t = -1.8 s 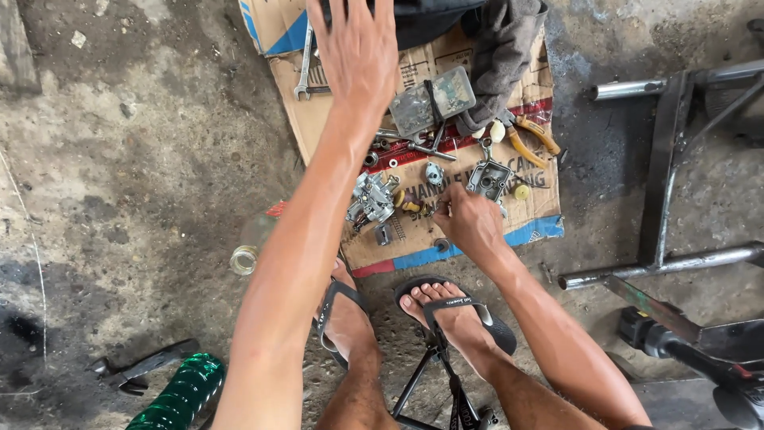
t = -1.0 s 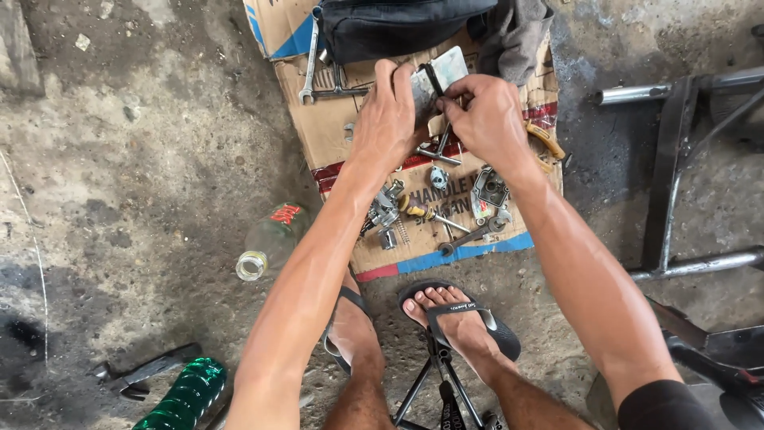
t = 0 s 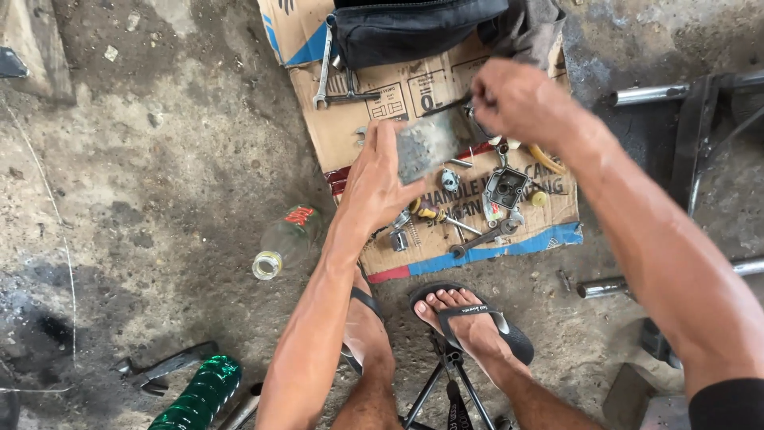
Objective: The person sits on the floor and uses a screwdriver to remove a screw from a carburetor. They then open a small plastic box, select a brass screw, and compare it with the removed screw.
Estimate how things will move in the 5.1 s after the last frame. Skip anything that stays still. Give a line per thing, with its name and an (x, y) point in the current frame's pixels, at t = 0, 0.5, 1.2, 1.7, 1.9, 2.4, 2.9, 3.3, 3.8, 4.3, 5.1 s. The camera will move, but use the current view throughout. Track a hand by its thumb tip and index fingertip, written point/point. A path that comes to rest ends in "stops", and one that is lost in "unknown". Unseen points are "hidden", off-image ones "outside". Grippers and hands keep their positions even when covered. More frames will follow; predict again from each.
small clear plastic box of brass screws: (427, 146) (439, 161) (434, 118) (441, 121) (441, 126) (422, 91) (439, 111) (410, 119) (427, 73) (431, 76) (422, 115)
black rubber band: (448, 107) (428, 91) (449, 80) (443, 66) (455, 53) (466, 68) stops
left hand: (432, 174)/(400, 133) (424, 202)/(410, 148) (397, 150)/(407, 97) (390, 123)/(424, 102) (403, 137)/(419, 110) (412, 137)/(386, 91) (411, 148)/(417, 84) (388, 103)/(370, 78) (438, 53)/(406, 36) (401, 132)/(416, 38) (398, 151)/(412, 112)
right hand: (479, 102)/(482, 98) (438, 80)/(435, 81) (453, 81)/(447, 88) (448, 72)/(449, 84) (470, 54)/(465, 60) (467, 113)/(453, 101) (452, 112)/(442, 104) (422, 156)/(412, 136) (447, 96)/(437, 121) (423, 110)/(421, 123) (417, 139)/(406, 149)

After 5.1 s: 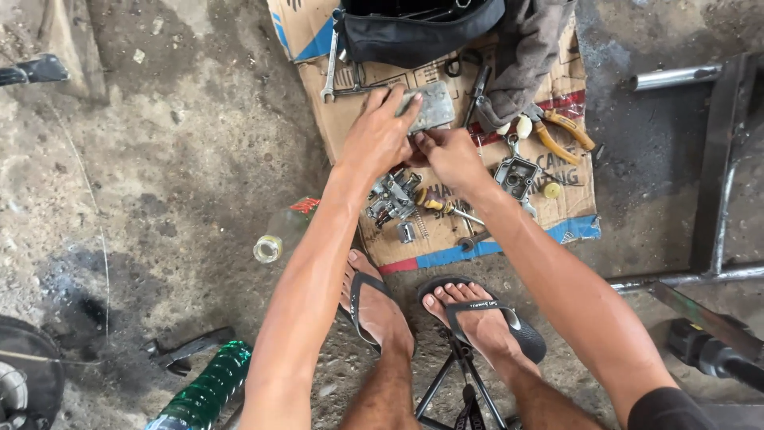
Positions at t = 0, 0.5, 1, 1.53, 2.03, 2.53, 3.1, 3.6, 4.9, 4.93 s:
small clear plastic box of brass screws: (426, 107) (437, 92) (431, 87) (430, 91) (422, 109) (417, 99) (422, 94) (421, 96) stops
left hand: (405, 145)/(419, 105) (412, 131)/(427, 72) (405, 107)/(418, 110) (416, 115)/(426, 95) (397, 117)/(399, 92) (388, 87)/(381, 97) (397, 64)/(388, 72) (375, 41)/(367, 48) (382, 103)/(387, 95) (383, 102)/(387, 95)
right hand: (422, 131)/(412, 142) (480, 105)/(461, 98) (438, 101)/(443, 102) (444, 107)/(451, 103) (449, 114)/(455, 100) (442, 64)/(444, 58) (463, 62)/(466, 51) (461, 18)/(449, 25) (456, 67)/(442, 65) (452, 72)/(439, 70)

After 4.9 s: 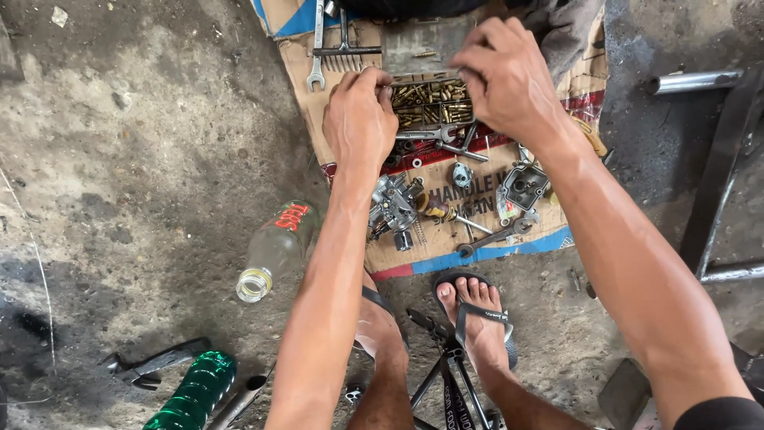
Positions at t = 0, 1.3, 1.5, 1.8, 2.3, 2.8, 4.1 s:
slim brass screw: hidden hidden hidden (454, 207) (473, 211) (504, 223) (438, 208)
small brass screw: hidden (457, 107) (475, 167) (498, 199) (500, 211) (501, 216) (448, 212)
left hand: (383, 92)/(388, 83) (427, 126)/(428, 101) (460, 167)/(467, 154) (480, 202)/(489, 187) (481, 211)/(494, 198) (484, 217)/(495, 201) (437, 206)/(440, 210)
right hand: (468, 64)/(453, 59) (479, 113)/(475, 112) (500, 162)/(503, 157) (530, 185)/(538, 187) (534, 207)/(543, 210) (521, 221)/(530, 224) (458, 205)/(455, 209)

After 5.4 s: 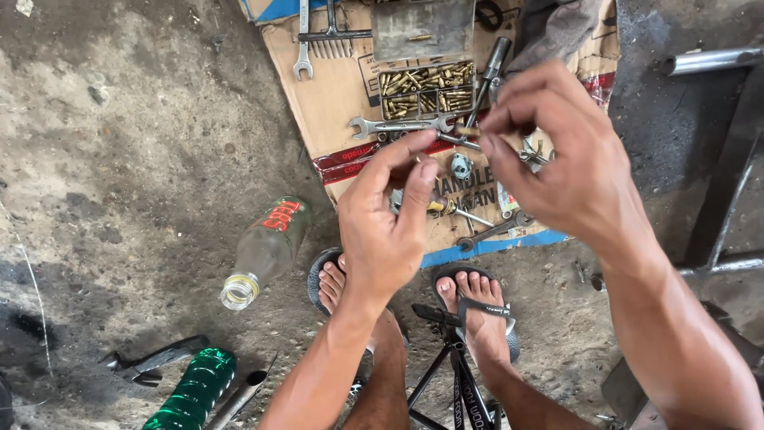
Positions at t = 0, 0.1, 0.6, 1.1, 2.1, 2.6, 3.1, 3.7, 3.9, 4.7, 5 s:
slim brass screw: hidden hidden hidden hidden (384, 178) hidden hidden hidden hidden (401, 190) (408, 179)
small brass screw: (469, 131) (477, 164) (491, 215) (487, 223) hidden hidden hidden hidden hidden hidden hidden
left hand: (426, 165)/(426, 135) (447, 183)/(446, 153) (465, 226)/(474, 208) (469, 233)/(480, 207) (385, 177)/(401, 175) (391, 167)/(409, 190) (441, 178)/(443, 154) (472, 212)/(475, 193) (478, 217)/(478, 199) (392, 177)/(401, 170) (394, 166)/(406, 162)
right hand: (485, 136)/(489, 130) (495, 164)/(503, 156) (505, 212)/(522, 203) (508, 220)/(522, 213) (496, 70)/(495, 59) (472, 62)/(477, 66) (537, 120)/(524, 123) (536, 181)/(535, 180) (540, 198)/(539, 186) (577, 65)/(578, 76) (489, 67)/(485, 58)

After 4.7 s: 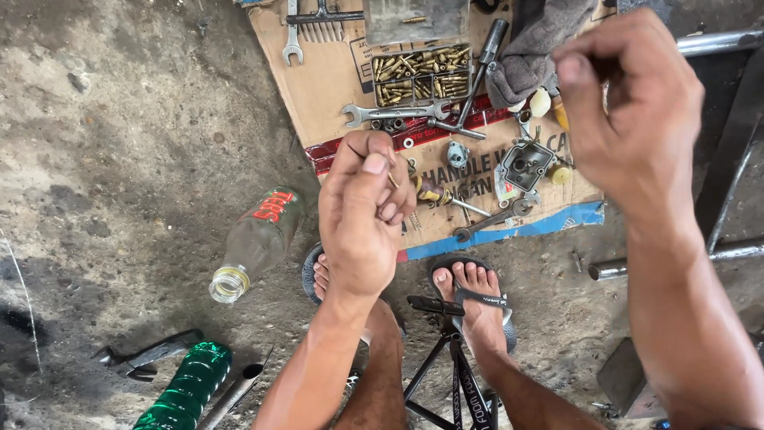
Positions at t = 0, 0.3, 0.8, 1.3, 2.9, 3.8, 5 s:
slim brass screw: (393, 180) (400, 169) (417, 171) (424, 120) hidden hidden hidden
long brass screw: hidden hidden hidden hidden hidden (502, 120) (511, 165)
left hand: (384, 167)/(393, 160) (385, 156)/(398, 151) (409, 165)/(419, 159) (418, 130)/(424, 118) (353, 92)/(369, 76) (454, 161)/(449, 130) (478, 192)/(478, 166)
right hand: (576, 48)/(576, 60) (485, 53)/(481, 44) (465, 55)/(471, 52) (453, 96)/(447, 83) unknown

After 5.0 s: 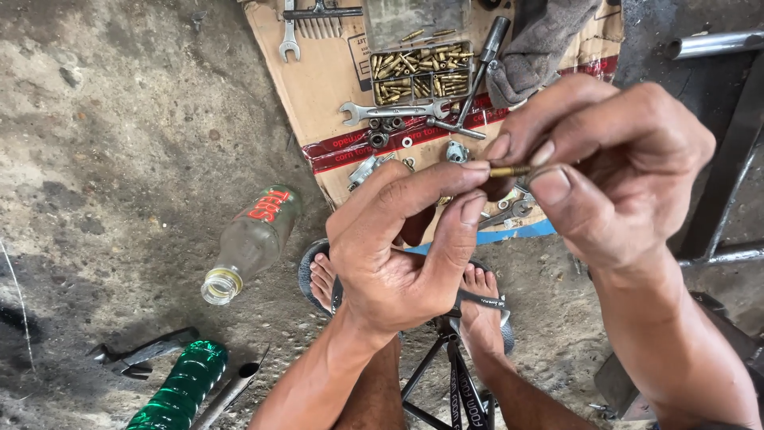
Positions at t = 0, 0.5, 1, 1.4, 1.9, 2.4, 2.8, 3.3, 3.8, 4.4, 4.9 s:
slim brass screw: hidden hidden hidden hidden (428, 195) (420, 99) (414, 35) hidden hidden hidden hidden
long brass screw: (507, 172) (514, 204) (521, 215) (513, 207) (461, 200) (503, 151) (539, 111) (564, 106) (591, 123) (603, 119) (606, 119)
left hand: (472, 199)/(473, 173) (484, 216)/(481, 192) (490, 222)/(490, 199) (497, 216)/(487, 189) (447, 194)/(445, 188) (445, 154)/(449, 151) (393, 89)/(405, 54) (393, 71)/(435, 33) (445, 26)/(425, 41) (421, 18)/(431, 24) (418, 14)/(426, 44)
right hand: (537, 182)/(557, 158) (531, 225)/(561, 207) (532, 238)/(566, 219) (514, 231)/(541, 218) (458, 206)/(475, 197) (454, 173)/(462, 164) (526, 125)/(534, 87) (574, 106)/(578, 94) (614, 119)/(610, 110) (627, 114)/(623, 106) (629, 117)/(630, 105)

